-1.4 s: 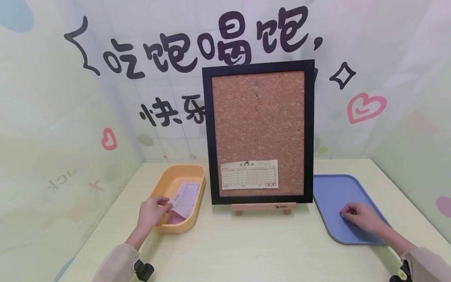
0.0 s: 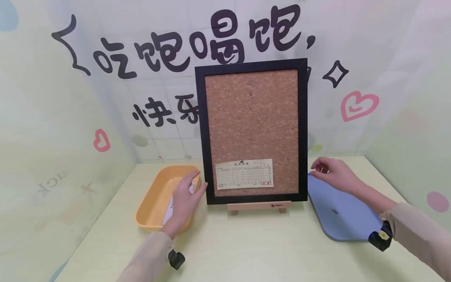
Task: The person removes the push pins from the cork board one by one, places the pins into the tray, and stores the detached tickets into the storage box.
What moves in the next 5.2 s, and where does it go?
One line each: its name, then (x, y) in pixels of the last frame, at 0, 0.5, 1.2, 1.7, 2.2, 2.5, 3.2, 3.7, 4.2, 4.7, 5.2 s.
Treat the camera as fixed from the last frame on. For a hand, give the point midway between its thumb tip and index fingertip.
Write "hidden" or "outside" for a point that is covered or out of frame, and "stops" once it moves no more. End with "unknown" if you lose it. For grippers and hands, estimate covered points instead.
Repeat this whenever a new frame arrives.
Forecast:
left hand: (197, 177) (210, 175) (214, 173) stops
right hand: (305, 171) (278, 162) (248, 164) (239, 166) (237, 165) stops

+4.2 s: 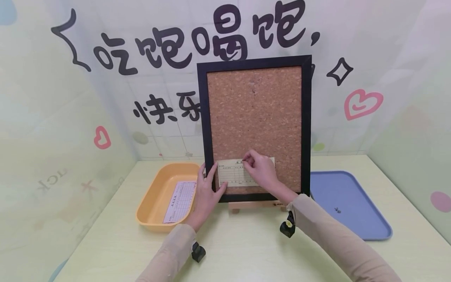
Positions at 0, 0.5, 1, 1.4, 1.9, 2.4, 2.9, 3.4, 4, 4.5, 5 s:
pale yellow ticket: (246, 173) (246, 173) (246, 173) (246, 173) (246, 173) (246, 173) (246, 173) (246, 173) (243, 174) (212, 169) (171, 171)
left hand: (216, 172) (216, 172) (216, 172) (216, 172) (216, 172) (215, 171) (220, 163) (217, 161) (214, 167) (180, 167) (141, 180)
right hand: (238, 160) (238, 161) (238, 162) (237, 162) (242, 165) (252, 169) (251, 170) (251, 169) (255, 172) (289, 173) (319, 177)

